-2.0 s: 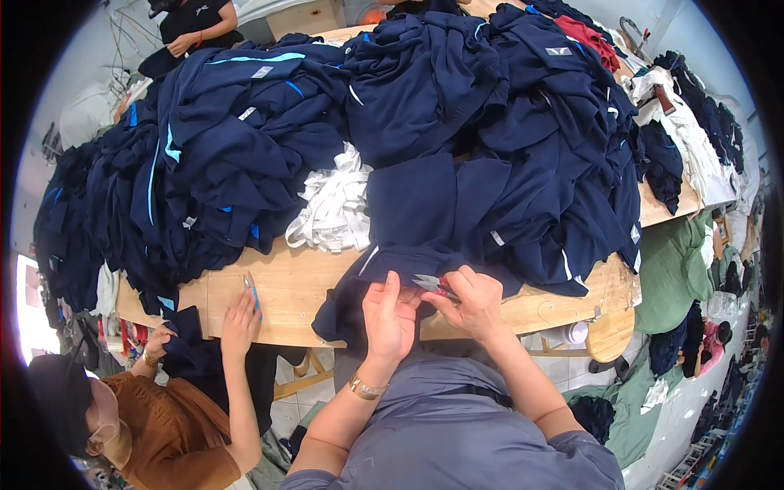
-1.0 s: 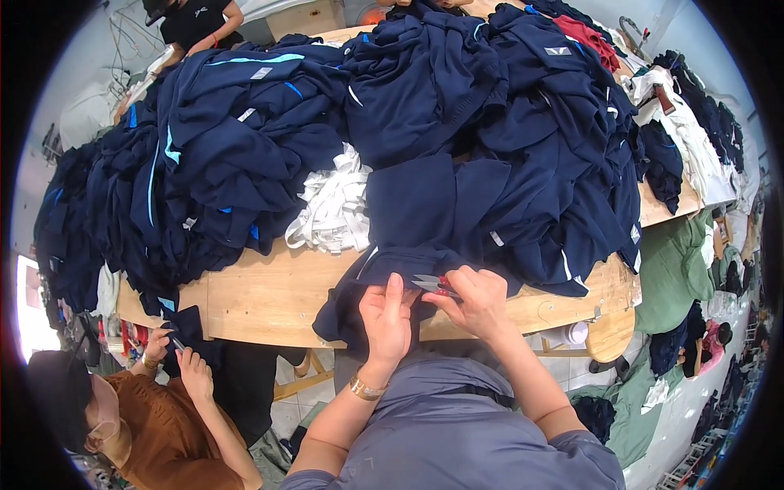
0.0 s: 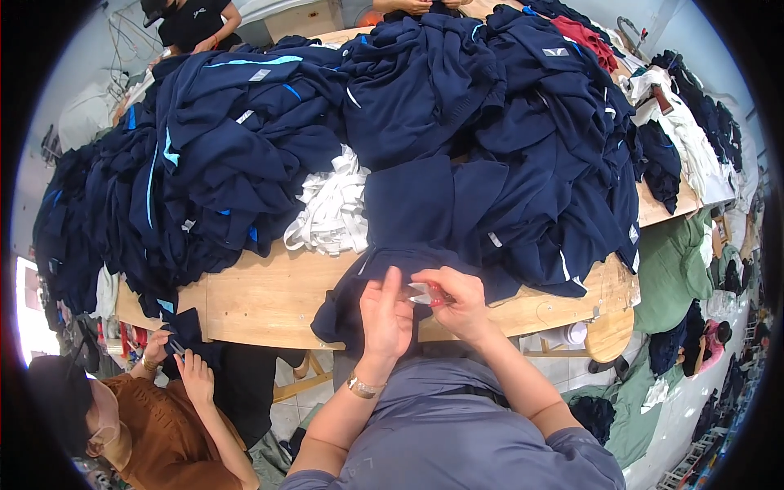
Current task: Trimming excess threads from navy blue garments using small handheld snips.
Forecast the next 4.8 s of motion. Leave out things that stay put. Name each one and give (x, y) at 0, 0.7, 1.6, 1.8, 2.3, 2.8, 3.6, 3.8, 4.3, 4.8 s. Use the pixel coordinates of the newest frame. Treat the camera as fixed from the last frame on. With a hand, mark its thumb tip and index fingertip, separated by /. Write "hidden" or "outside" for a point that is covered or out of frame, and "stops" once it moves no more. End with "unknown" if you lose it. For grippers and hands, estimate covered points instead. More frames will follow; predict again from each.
red-handled thread snips: (431, 294) (436, 289) (452, 272) (434, 291) (454, 277) (424, 297) (442, 276) (442, 275) (403, 278) (419, 251)
navy garment with white stripe: (398, 272) (397, 272) (398, 272) (397, 271) (399, 271) (397, 273) (398, 271) (396, 272) (417, 272) (425, 249)
left hand: (390, 274)/(399, 278) (388, 270)/(400, 267) (398, 268)/(407, 266) (402, 269)/(408, 276) (397, 269)/(403, 278) (405, 280)/(409, 288) (381, 265)/(409, 266) (378, 268)/(406, 267) (372, 270)/(397, 261) (391, 278)/(367, 247)
right hand: (428, 287)/(422, 274) (420, 300)/(445, 295) (432, 274)/(441, 264) (435, 285)/(431, 267) (445, 279)/(450, 265) (435, 284)/(436, 271) (427, 284)/(446, 281) (427, 283)/(446, 280) (408, 290)/(423, 274) (418, 284)/(430, 260)

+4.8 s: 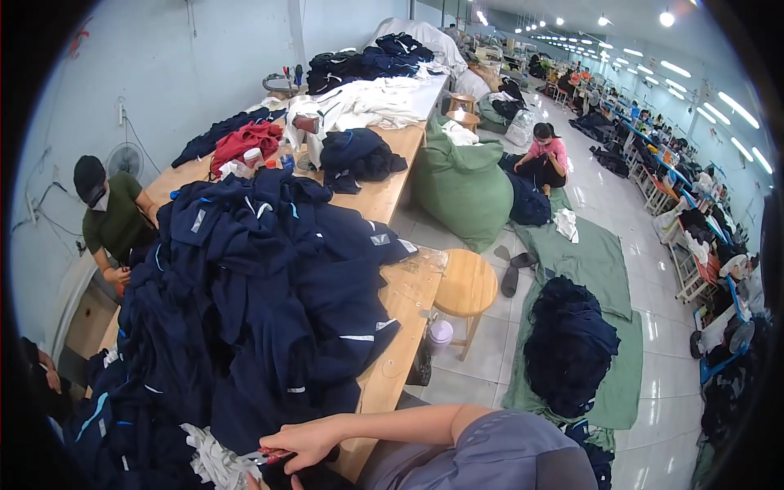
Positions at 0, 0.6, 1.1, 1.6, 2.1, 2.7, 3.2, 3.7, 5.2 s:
red-handled thread snips: (266, 456) (267, 409) (274, 427) (294, 393) (277, 441) (289, 435) (343, 489) (285, 442) (294, 448)
navy garment with white stripe: (276, 443) (274, 439) (272, 453) (281, 462) (274, 472) stops
left hand: (284, 478)/(251, 479) (245, 488)/(256, 487) (246, 482)/(260, 470) (248, 489)/(261, 472) (268, 481)/(277, 465) (267, 477)/(276, 463) (259, 478)/(265, 468) (253, 482)/(268, 471) (259, 479)/(275, 463)
right hand: (290, 470)/(278, 452) (276, 444)/(274, 429) (299, 446)/(284, 425) (289, 413)/(301, 408) (286, 473)/(288, 456) (286, 459)/(290, 441) outside/(339, 488) (292, 460)/(293, 436) (303, 463)/(301, 437)

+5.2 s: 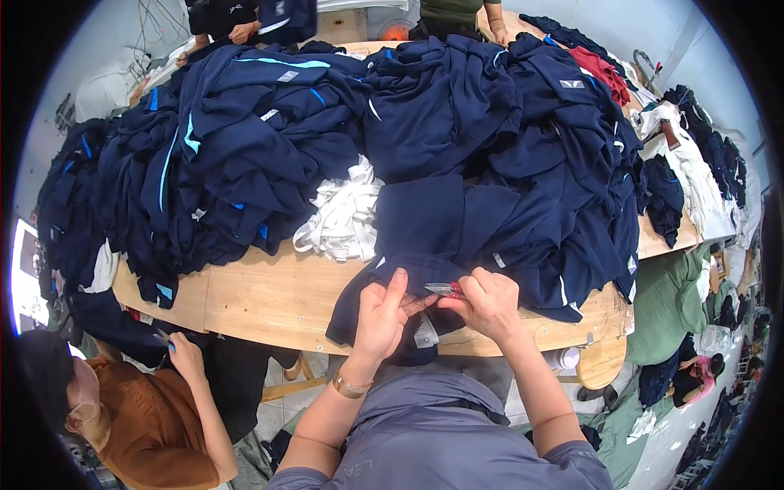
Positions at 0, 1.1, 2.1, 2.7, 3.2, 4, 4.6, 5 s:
red-handled thread snips: (450, 289) (441, 289) (456, 283) (473, 271) (430, 326) (450, 286) (446, 284) (456, 280)
left hand: (395, 270)/(425, 278) (415, 280)/(428, 278) (403, 271)/(425, 275) (409, 276)/(428, 276) (400, 275)/(412, 307) (403, 271)/(427, 276) (407, 275)/(428, 277) (401, 271)/(423, 271)
right hand: (438, 305)/(466, 291) (435, 289)/(439, 273) (443, 296)/(469, 284) (450, 285)/(468, 280) (432, 324)/(425, 310) (440, 299)/(465, 287) (436, 297)/(463, 286) (444, 294)/(469, 284)

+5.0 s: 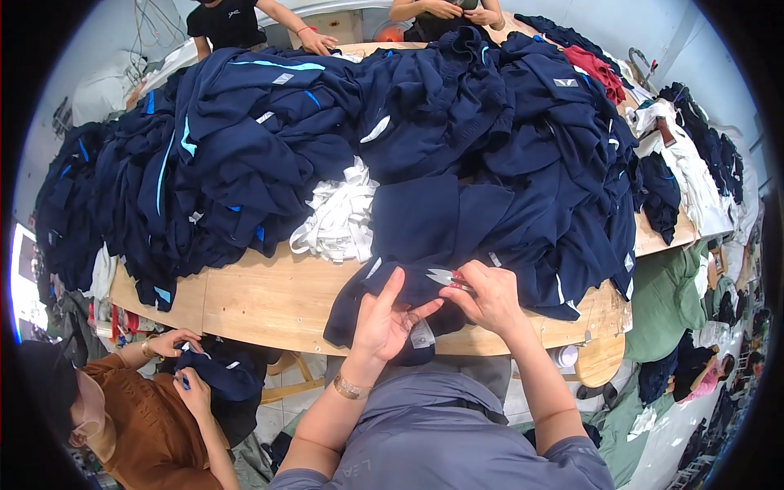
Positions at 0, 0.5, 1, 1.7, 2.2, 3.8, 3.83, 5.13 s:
red-handled thread snips: (452, 279) (448, 280) (448, 277) (436, 269) (466, 278) (454, 275) (457, 278) (443, 293)
left hand: (396, 271)/(418, 271) (402, 274)/(423, 274) (390, 268)/(423, 275) (395, 276)/(424, 282) (395, 270)/(412, 280) (401, 292)/(415, 294) (406, 289)/(418, 290) (392, 274)/(393, 315)
right hand: (440, 293)/(465, 284) (439, 293)/(462, 282) (438, 291)/(462, 280) (420, 284)/(442, 274) (455, 296)/(466, 301) (425, 296)/(443, 284) (427, 296)/(444, 284) (430, 307)/(460, 300)

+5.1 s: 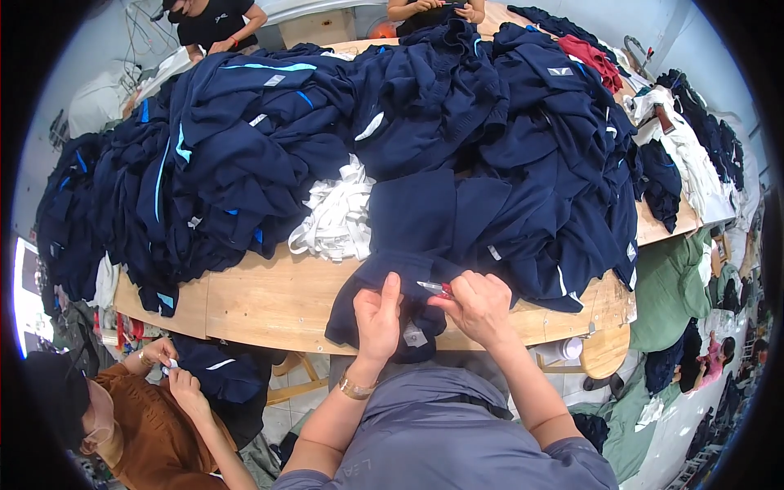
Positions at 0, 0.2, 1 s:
left hand: (389, 272)/(392, 313) (387, 274)/(391, 313) (415, 291)/(412, 288)
right hand: (428, 304)/(459, 296) (431, 303)/(462, 296) (430, 288)/(433, 272)

